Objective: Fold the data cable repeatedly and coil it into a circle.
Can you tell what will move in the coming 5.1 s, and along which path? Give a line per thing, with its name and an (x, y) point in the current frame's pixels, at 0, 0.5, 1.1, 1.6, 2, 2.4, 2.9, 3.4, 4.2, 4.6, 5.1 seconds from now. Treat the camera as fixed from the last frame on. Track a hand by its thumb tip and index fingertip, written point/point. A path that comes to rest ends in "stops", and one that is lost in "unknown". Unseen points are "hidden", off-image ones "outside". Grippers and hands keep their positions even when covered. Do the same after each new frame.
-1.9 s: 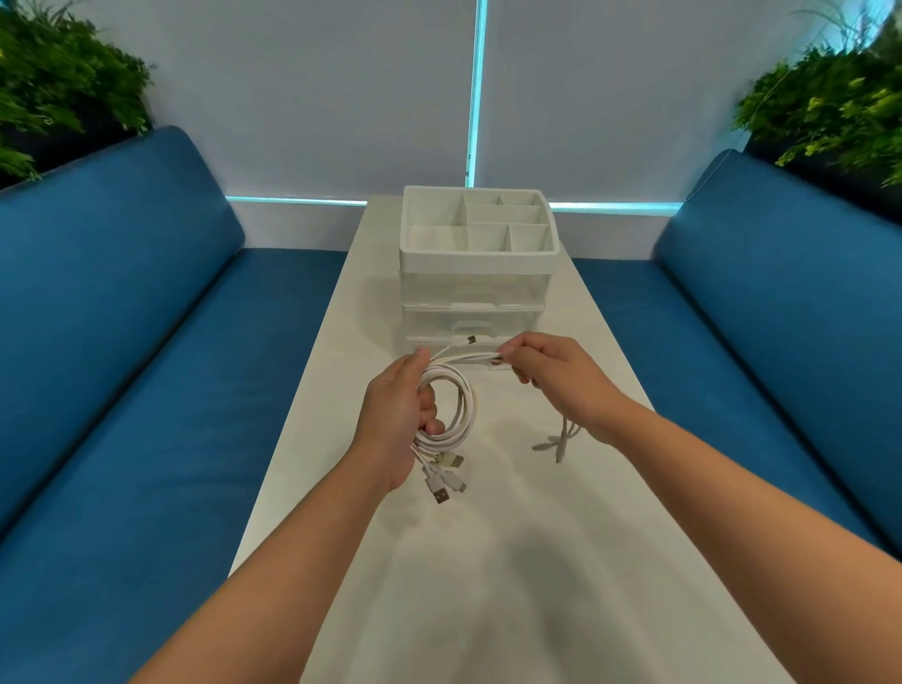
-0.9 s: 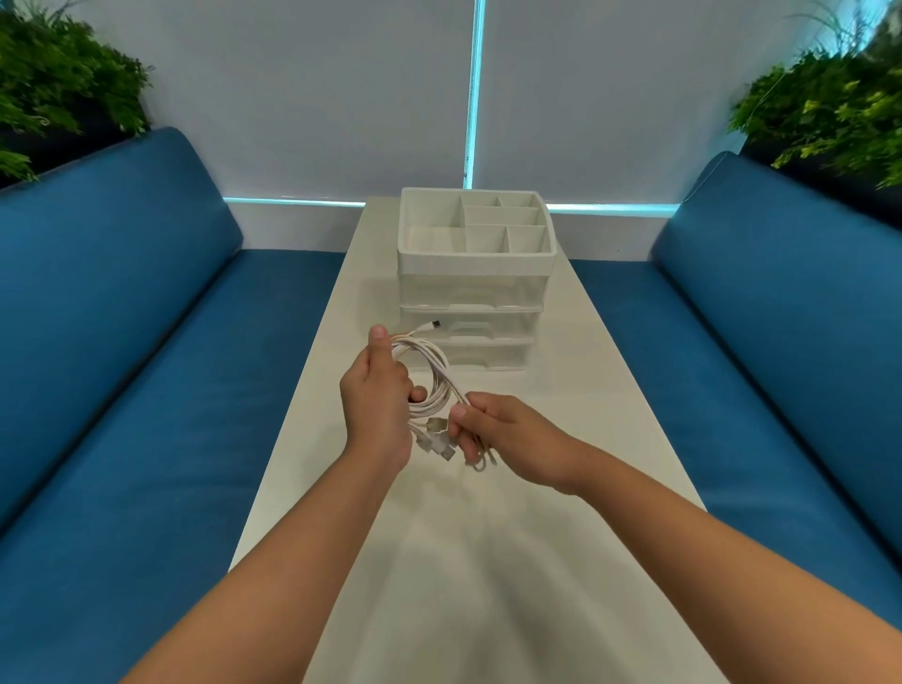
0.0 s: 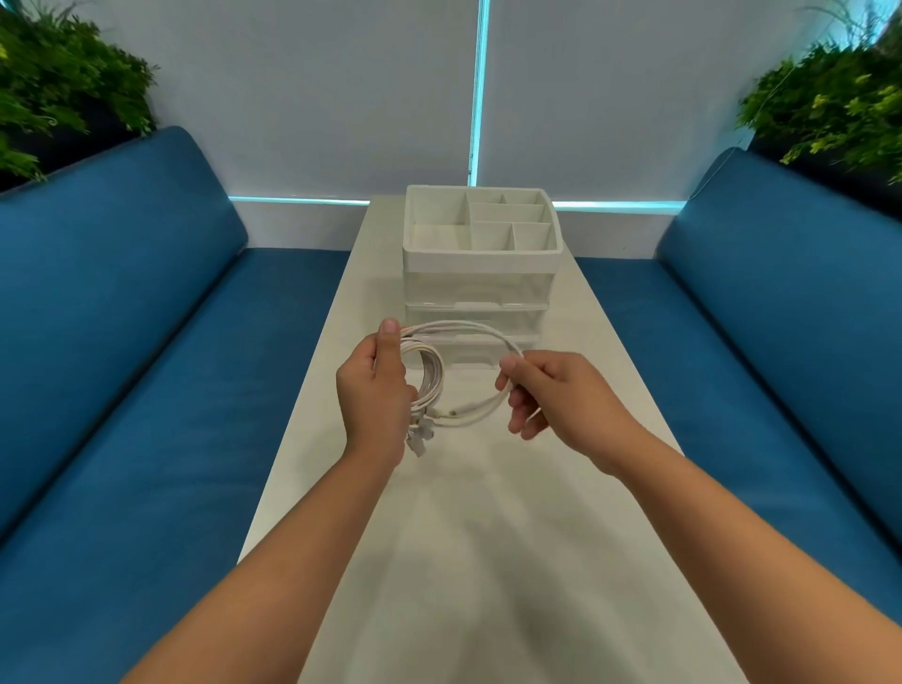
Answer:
bundle of white data cables: (440, 375) (452, 369) (460, 375) (463, 379) (473, 386) (464, 387) (475, 383) (480, 386) (471, 386) (476, 378) (470, 369)
left hand: (388, 317)/(414, 352) (406, 320)/(430, 357) (406, 326)/(439, 351) (409, 336)/(445, 357) (421, 343)/(454, 371) (416, 349)/(450, 368) (434, 342)/(468, 362) (437, 340)/(471, 358) (438, 334)/(467, 357) (442, 328)/(472, 349) (434, 319)/(462, 345)
right hand: (507, 356)/(499, 393) (530, 324)/(511, 356) (531, 349)/(520, 372) (491, 370)/(491, 365) (521, 359)/(522, 356) (466, 383)/(471, 376) (483, 382)/(494, 380) (520, 350)/(506, 372) (478, 397)/(487, 414) (507, 347)/(498, 366) (474, 391)/(471, 376)

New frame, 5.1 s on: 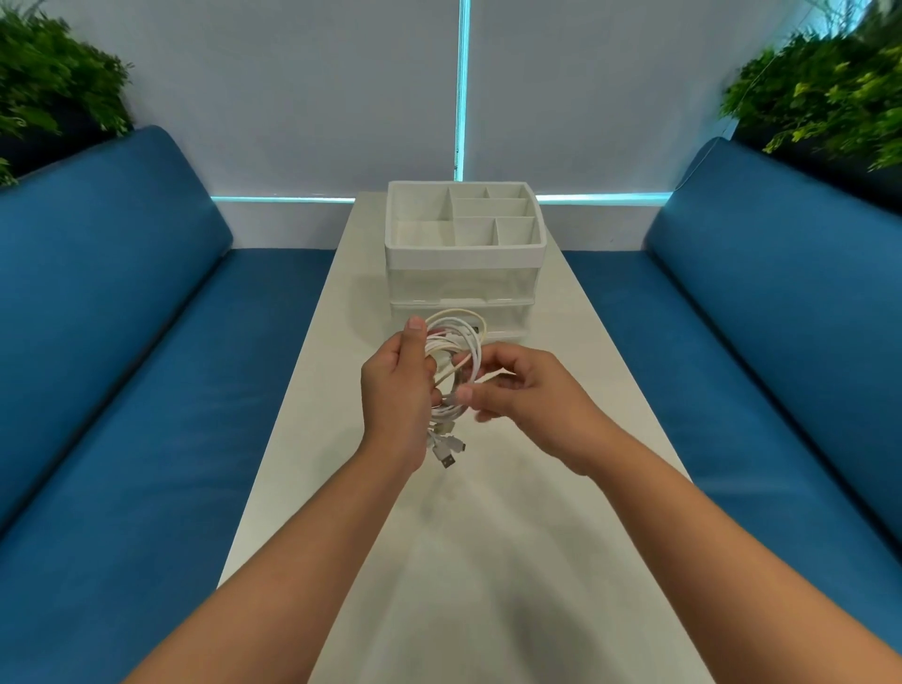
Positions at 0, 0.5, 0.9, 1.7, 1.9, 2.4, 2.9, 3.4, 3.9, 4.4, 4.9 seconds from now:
bundle of white data cables: (452, 367) (462, 376) (473, 385) (482, 364) (484, 358) (489, 362) (488, 351) (483, 350) (485, 355) (487, 346) (490, 360)
left hand: (414, 317)/(444, 342) (432, 326)/(454, 353) (455, 330)/(481, 355) (416, 333)/(453, 353) (443, 345)/(455, 387) (467, 352)/(481, 375) (459, 366)/(477, 385) (446, 341)/(469, 341) (455, 329)/(475, 336) (447, 353)/(466, 358) (480, 333)/(488, 344)
right hand: (456, 389)/(452, 374) (462, 402)/(499, 384) (479, 363)/(475, 385) (496, 338)/(485, 348) (498, 331)/(487, 341) (502, 337)/(484, 342) (505, 333)/(499, 334) (514, 348)/(507, 345) (505, 347)/(486, 347) (504, 329)/(492, 325) (509, 345)/(503, 344)

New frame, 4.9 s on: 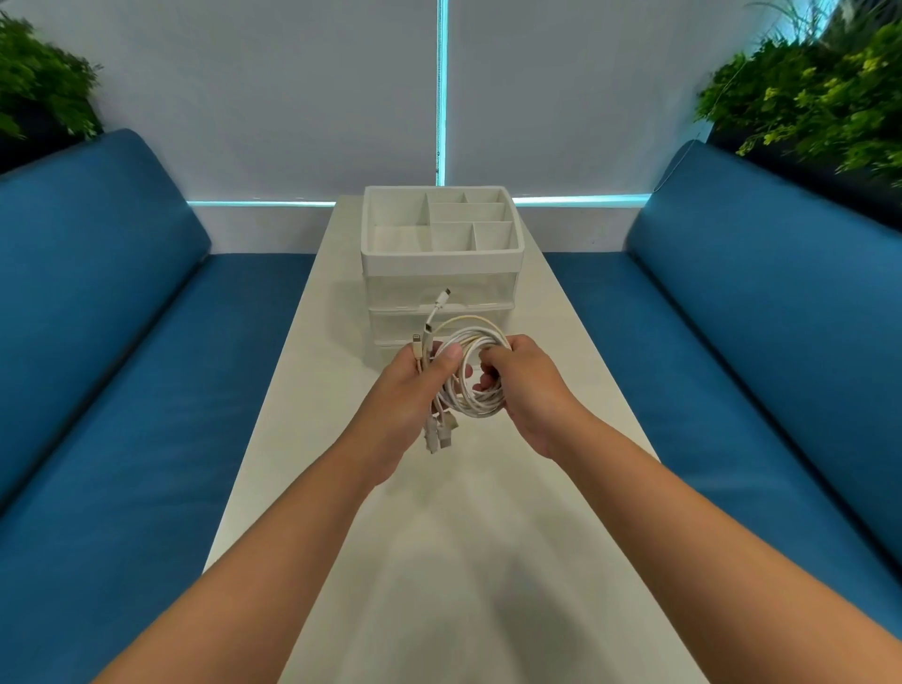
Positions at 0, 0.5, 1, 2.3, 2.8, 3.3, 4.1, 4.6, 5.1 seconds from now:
bundle of white data cables: (467, 368) (455, 381) (443, 392) (446, 399) (453, 402) (460, 396) (459, 376) (453, 365) (465, 372)
left hand: (455, 341)/(464, 352) (458, 367)/(454, 347) (451, 373)/(456, 363) (451, 369)/(458, 361) (413, 359)/(438, 375) (476, 381)/(431, 369) (452, 370)/(440, 353) (453, 347)/(421, 339) (458, 346)/(442, 346)
right hand: (485, 353)/(479, 351) (463, 369)/(462, 359) (448, 376)/(456, 362) (445, 386)/(448, 370) (454, 378)/(447, 380) (468, 384)/(460, 379) (465, 377)/(464, 319) (455, 334)/(483, 350) (458, 357)/(457, 364)

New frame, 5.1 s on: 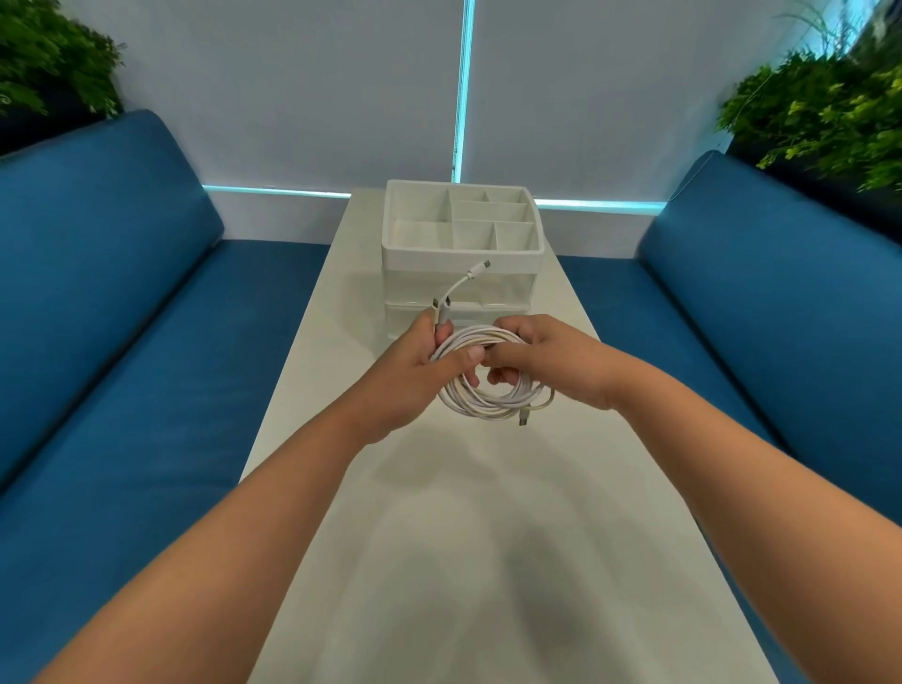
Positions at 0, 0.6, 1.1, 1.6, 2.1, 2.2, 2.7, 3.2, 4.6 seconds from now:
left hand: (481, 345)/(465, 344) (476, 346)/(488, 341) (465, 330)/(475, 357) (454, 328)/(468, 348) (449, 332)/(460, 356) (452, 336)/(459, 359) (451, 338)/(442, 361) (457, 329)/(455, 351) (505, 378)/(468, 281)
right hand: (480, 356)/(477, 363) (488, 313)/(490, 337) (498, 301)/(480, 340) (497, 351)/(470, 346) (501, 344)/(468, 343) (492, 354)/(466, 349) (501, 345)/(496, 347) (482, 343)/(467, 340) (457, 384)/(466, 383)

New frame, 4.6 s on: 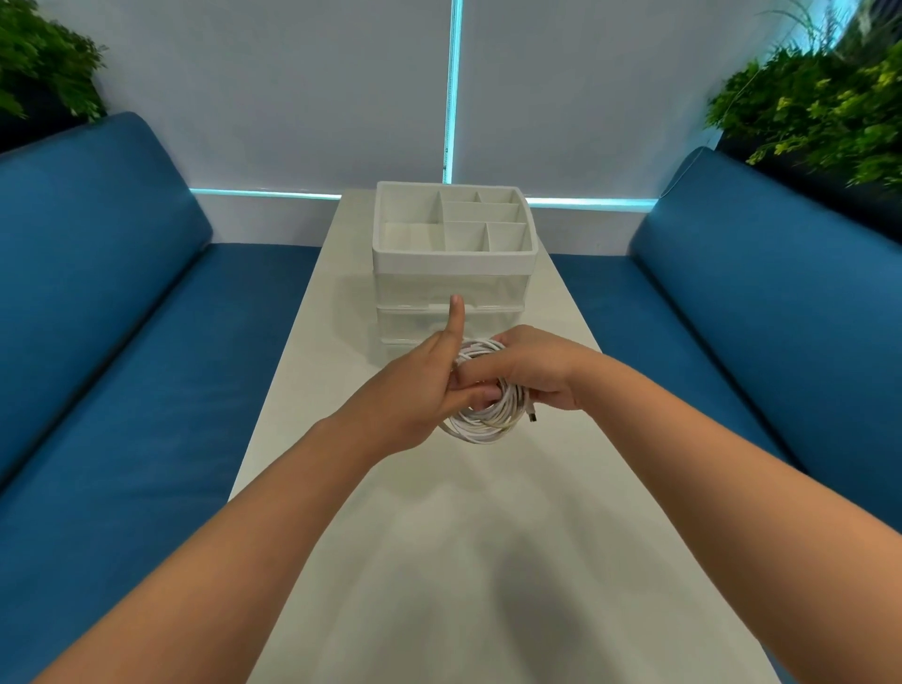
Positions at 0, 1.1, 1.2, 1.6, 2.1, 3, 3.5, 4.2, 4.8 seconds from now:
bundle of white data cables: (481, 394) (455, 371) (454, 368) (449, 367) (445, 375) (465, 375) (486, 382) (492, 350) (486, 351)
left hand: (500, 383)/(461, 285) (441, 341)/(427, 294) (440, 337)/(424, 290) (434, 335)/(422, 295) (426, 339)/(407, 296) (449, 339)/(469, 323) (445, 349)/(450, 364) (443, 345)/(452, 365) (487, 338)/(480, 356)
right hand: (451, 391)/(460, 389) (453, 327)/(445, 322) (458, 325)/(447, 319) (470, 329)/(463, 334) (464, 340)/(475, 359) (467, 367)/(472, 361) (490, 372)/(496, 365) (495, 341)/(489, 330) (484, 343)/(483, 318)

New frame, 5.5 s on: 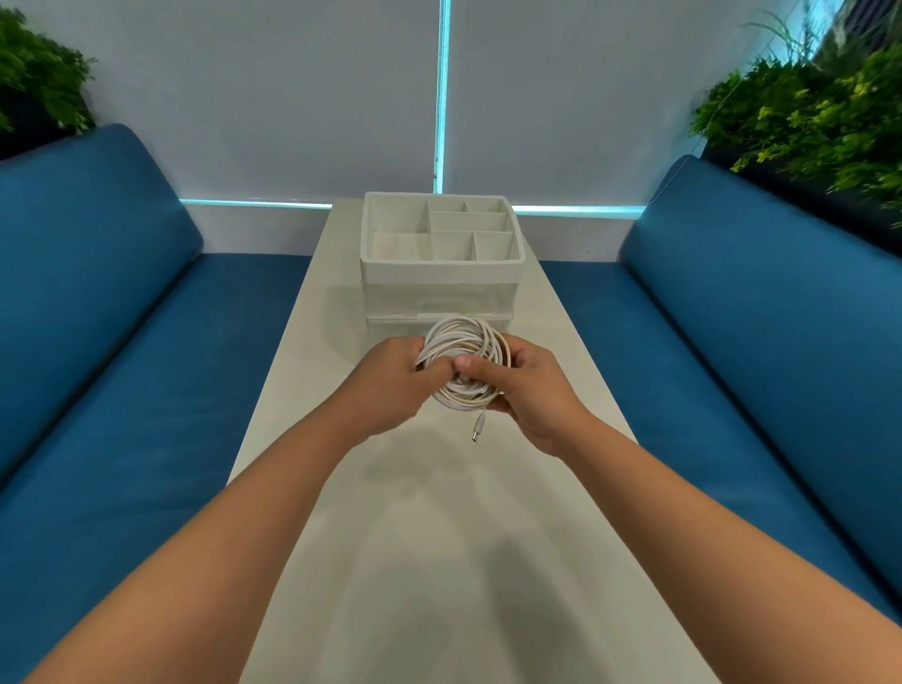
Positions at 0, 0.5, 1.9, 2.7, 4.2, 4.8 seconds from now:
left hand: (452, 354)/(440, 375) (456, 349)/(452, 367) (475, 322)/(470, 348) (479, 316)/(465, 336) (454, 324)/(429, 368) (438, 322)/(430, 365)
right hand: (456, 361)/(454, 345) (454, 384)/(459, 358) (476, 343)/(483, 353) (484, 334)/(482, 331) (470, 432)/(458, 322) (456, 408)/(441, 348)

